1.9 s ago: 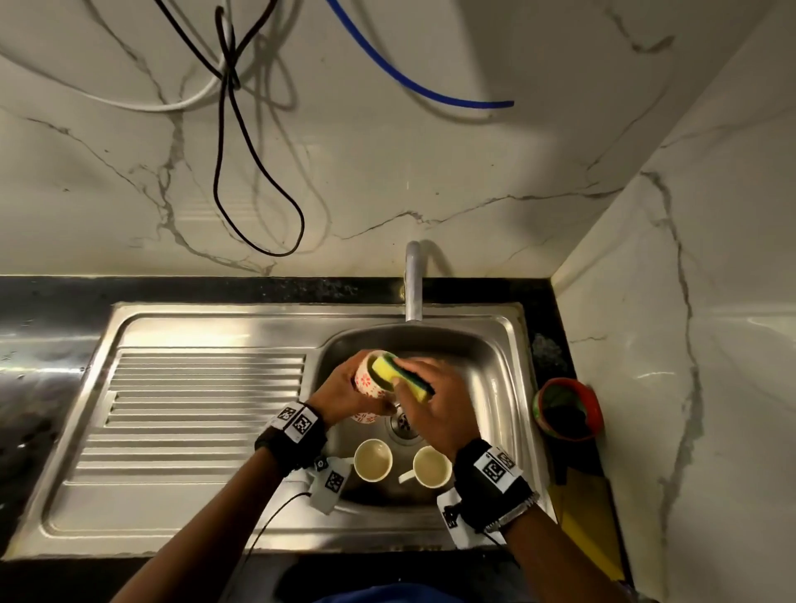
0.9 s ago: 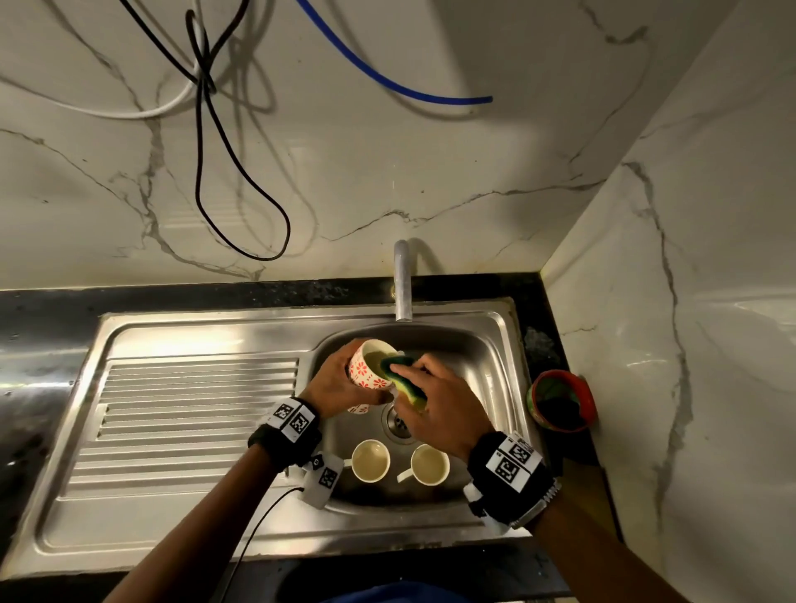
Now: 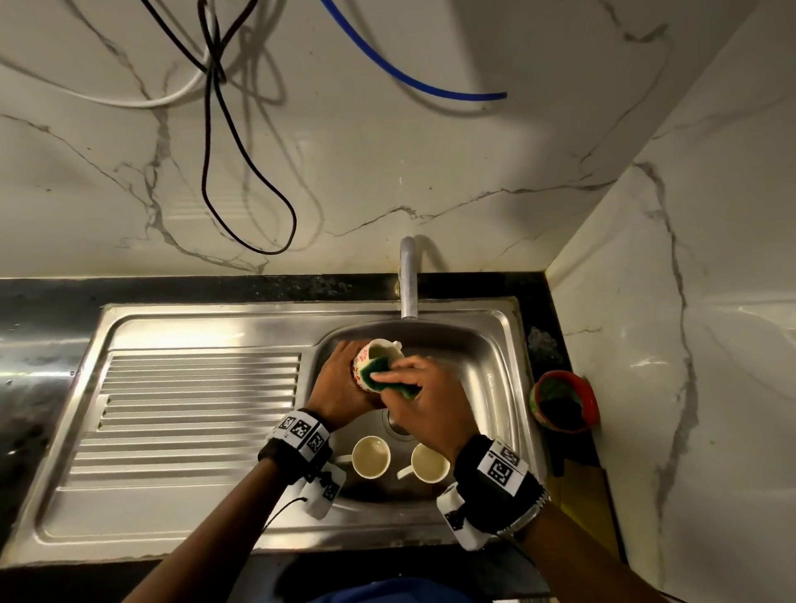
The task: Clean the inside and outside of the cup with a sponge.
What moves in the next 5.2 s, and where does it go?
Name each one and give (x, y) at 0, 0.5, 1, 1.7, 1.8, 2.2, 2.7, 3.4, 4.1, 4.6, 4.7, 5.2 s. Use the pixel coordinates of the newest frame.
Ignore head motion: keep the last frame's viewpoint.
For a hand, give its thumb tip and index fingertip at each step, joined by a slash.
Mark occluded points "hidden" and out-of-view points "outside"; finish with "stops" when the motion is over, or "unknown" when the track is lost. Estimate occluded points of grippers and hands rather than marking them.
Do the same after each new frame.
white mug with red flowers: (376, 366) (375, 365) (373, 369) (381, 356) (373, 358) (357, 370) (358, 380) (360, 374) (362, 386) (362, 387) (365, 387) (362, 380)
yellow and green sponge: (392, 377) (410, 364) (396, 375) (407, 360) (391, 364) (370, 374) (369, 389) (366, 389) (369, 395) (377, 388) (372, 390) (383, 394)
left hand: (397, 398)/(381, 350) (393, 401)/(377, 346) (386, 404)/(382, 350) (364, 334)/(380, 347) (358, 334)/(383, 349) (345, 342)/(372, 357) (357, 349)/(370, 379) (352, 339)/(373, 371) (353, 355)/(363, 392) (357, 358)/(368, 394) stops
right hand: (386, 387)/(373, 374) (411, 374)/(401, 361) (397, 405)/(388, 358) (375, 364)/(391, 341) (367, 369)/(380, 343) (390, 394)/(369, 360) (389, 417)/(367, 401) (361, 410)/(353, 392) (372, 411)/(361, 392) (375, 395)/(374, 373) (372, 401)/(367, 381) (394, 406)/(373, 386)

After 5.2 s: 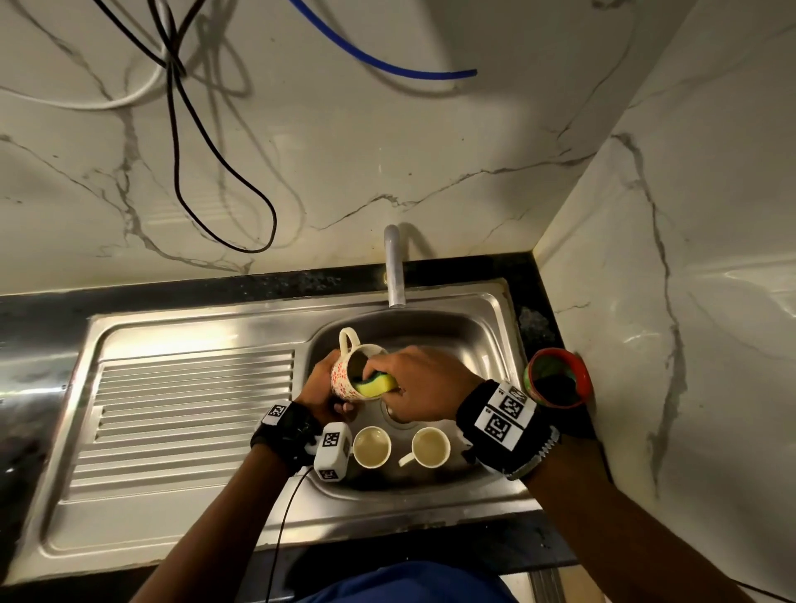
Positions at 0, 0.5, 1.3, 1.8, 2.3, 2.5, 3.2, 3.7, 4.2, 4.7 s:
white mug with red flowers: (356, 372) (356, 381) (365, 396) (356, 372) (356, 368) (355, 368) (363, 381) (350, 383) (397, 388) (441, 401)
yellow and green sponge: (376, 384) (377, 384) (389, 348) (372, 372) (367, 361) (357, 380) (356, 363) (415, 375) (430, 388) (467, 430)
left hand: (345, 350)/(366, 390) (347, 354)/(368, 383) (375, 384)/(384, 382) (342, 351)/(369, 360) (348, 348)/(378, 353) (346, 347)/(372, 360) (357, 356)/(382, 365) (365, 380)/(367, 375) (419, 424)/(391, 374) (453, 435)/(438, 381)
right hand: (387, 395)/(365, 376) (379, 390)/(363, 374) (379, 365)/(380, 339) (390, 395)/(365, 354) (392, 398)/(361, 349) (374, 416)/(352, 372) (382, 397)/(356, 352) (423, 380)/(417, 357) (402, 391)/(412, 395) (453, 410)/(452, 422)

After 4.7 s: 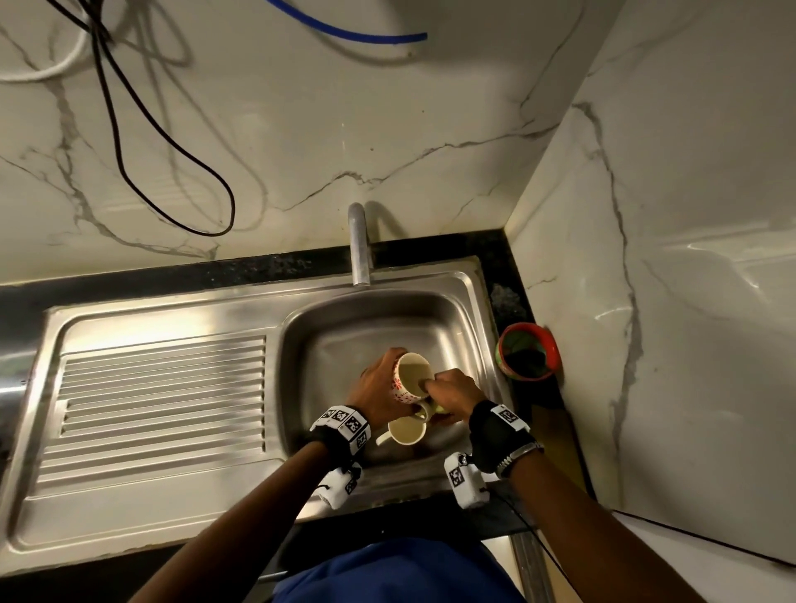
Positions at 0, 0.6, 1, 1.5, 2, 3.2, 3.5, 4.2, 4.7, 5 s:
white mug with red flowers: (412, 378) (435, 375) (434, 382) (431, 388) stops
white mug with red flowers: (407, 426) (407, 426) (407, 426) (405, 425) (376, 375) (337, 345) (338, 349) (346, 350) (350, 353) (342, 351)
yellow and green sponge: (438, 405) (443, 410) (447, 413) (451, 416) (409, 344) (342, 326) (350, 320) (365, 319) (372, 318) (345, 317)
left hand: (424, 411)/(409, 359) (398, 408)/(385, 390) (397, 425)/(383, 422) (395, 420)/(396, 408) (358, 400)/(365, 390) (334, 370)/(340, 352) (332, 373)/(341, 353) (337, 359)/(338, 336) (342, 352)/(343, 324) (336, 344)/(344, 321)
right hand: (424, 387)/(424, 398) (443, 389)/(453, 385) (436, 390)/(442, 393) (441, 392)/(443, 408) (407, 364)/(395, 351) (362, 370)/(337, 329) (379, 359)/(354, 318) (372, 340)/(361, 308) (375, 320)/(367, 302) (361, 330)/(352, 304)

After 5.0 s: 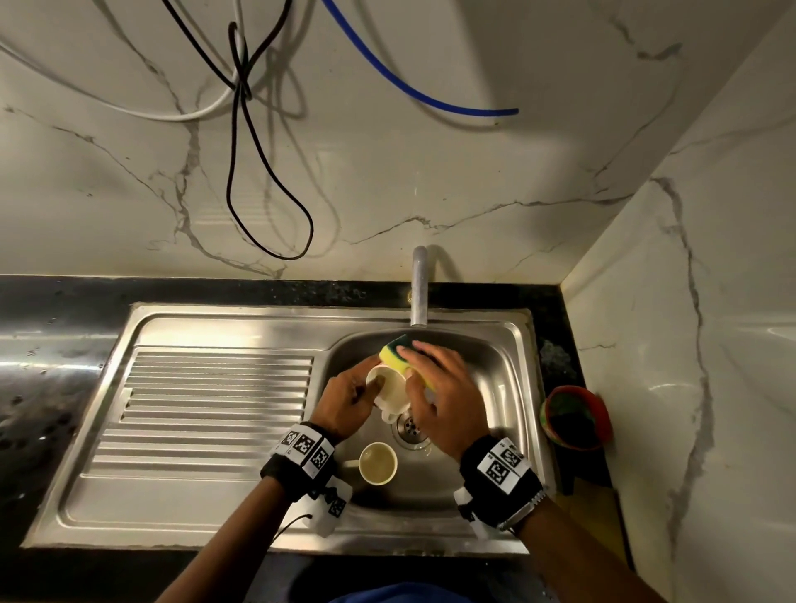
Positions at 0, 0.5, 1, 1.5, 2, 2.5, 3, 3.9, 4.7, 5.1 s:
white mug with red flowers: (392, 388) (409, 379) (396, 380) (396, 381) (392, 386) (392, 391) (392, 418) (376, 392) (375, 416) (383, 419)
yellow and green sponge: (400, 356) (439, 356) (437, 368) (417, 353) (411, 357) (408, 363) (401, 357) (419, 370) (417, 359) (421, 374)
left hand: (386, 379)/(397, 358) (391, 370)/(391, 336) (389, 387)/(391, 374) (388, 384)/(383, 359) (391, 377)/(383, 348) (391, 377)/(387, 346) (381, 389)/(374, 375) (363, 371)/(359, 366) (371, 387)/(368, 379) (374, 385)/(375, 379)
right hand: (414, 371)/(409, 343) (410, 386)/(440, 344) (396, 402)/(434, 352) (425, 373)/(421, 345) (414, 381)/(408, 353) (417, 378)/(412, 348) (416, 374)/(394, 360) (413, 380)/(399, 367) (431, 364)/(410, 355) (438, 370)/(426, 372)

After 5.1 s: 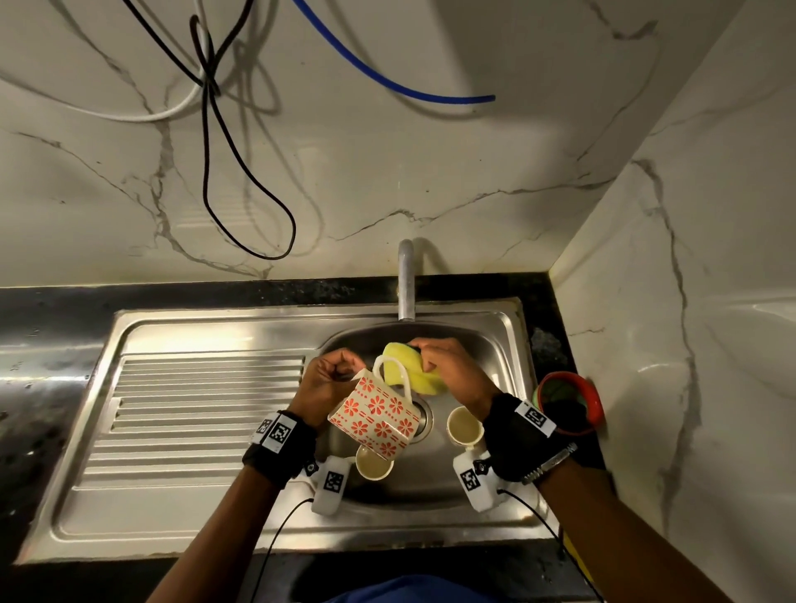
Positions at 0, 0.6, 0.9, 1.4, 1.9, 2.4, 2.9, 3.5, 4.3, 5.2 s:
white mug with red flowers: (374, 415) (365, 376) (358, 373) (373, 367) (389, 376) (410, 369) (380, 384) (359, 372) (371, 387) (373, 386)
yellow and green sponge: (410, 368) (407, 369) (387, 349) (412, 351) (420, 359) (436, 393) (439, 368) (364, 409) (385, 402) (380, 392)
left hand: (364, 382)/(365, 376) (365, 377)/(364, 364) (368, 378)/(374, 368) (365, 379)/(370, 367) (374, 376)/(377, 362) (401, 399)/(384, 355) (387, 429)/(376, 375) (347, 334)/(365, 362) (351, 352)/(382, 392) (369, 366)/(383, 409)
right hand: (427, 364)/(416, 366) (402, 382)/(399, 350) (397, 371)/(391, 333) (410, 364)/(402, 349) (385, 375)/(414, 336) (429, 364)/(414, 362) (426, 371)/(424, 356) (372, 425)/(347, 390) (373, 418)/(370, 401) (391, 401)/(369, 391)

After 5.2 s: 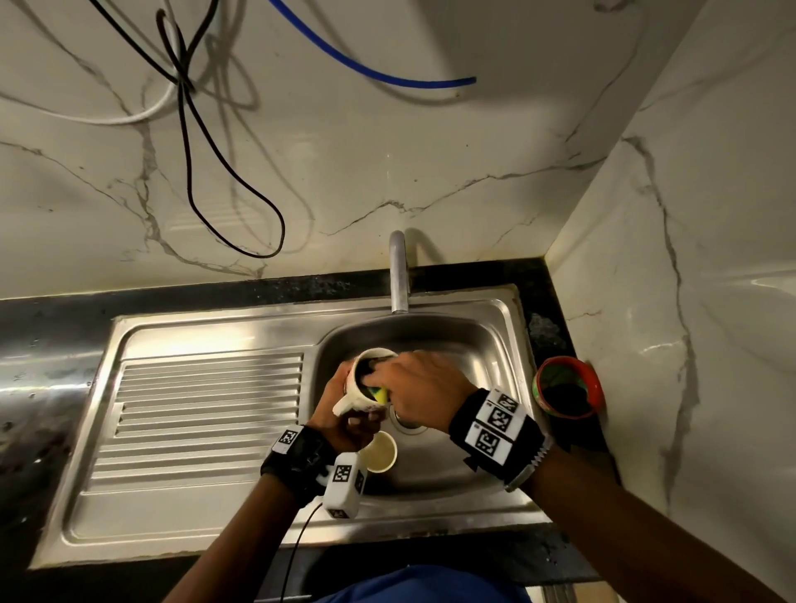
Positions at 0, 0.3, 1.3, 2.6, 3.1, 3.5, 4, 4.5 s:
white mug with red flowers: (369, 379) (370, 376) (375, 384) (392, 369) (387, 378) (381, 358) (394, 364) (386, 365)
yellow and green sponge: (376, 385) (369, 376) (386, 386) (413, 355) (391, 372) (384, 371) (397, 373) (393, 381)
left hand: (364, 359)/(381, 402) (357, 349)/(385, 366) (365, 356)/(396, 370) (374, 357)/(388, 375) (368, 364)/(394, 371) (352, 350)/(379, 360) (364, 354)/(393, 366) (359, 357)/(384, 371)
right hand: (387, 393)/(366, 385) (373, 386)/(362, 378) (375, 409)/(369, 391) (420, 380)/(405, 341) (404, 400)/(386, 357) (404, 409)/(384, 368) (422, 418)/(398, 375) (407, 414)/(392, 372)

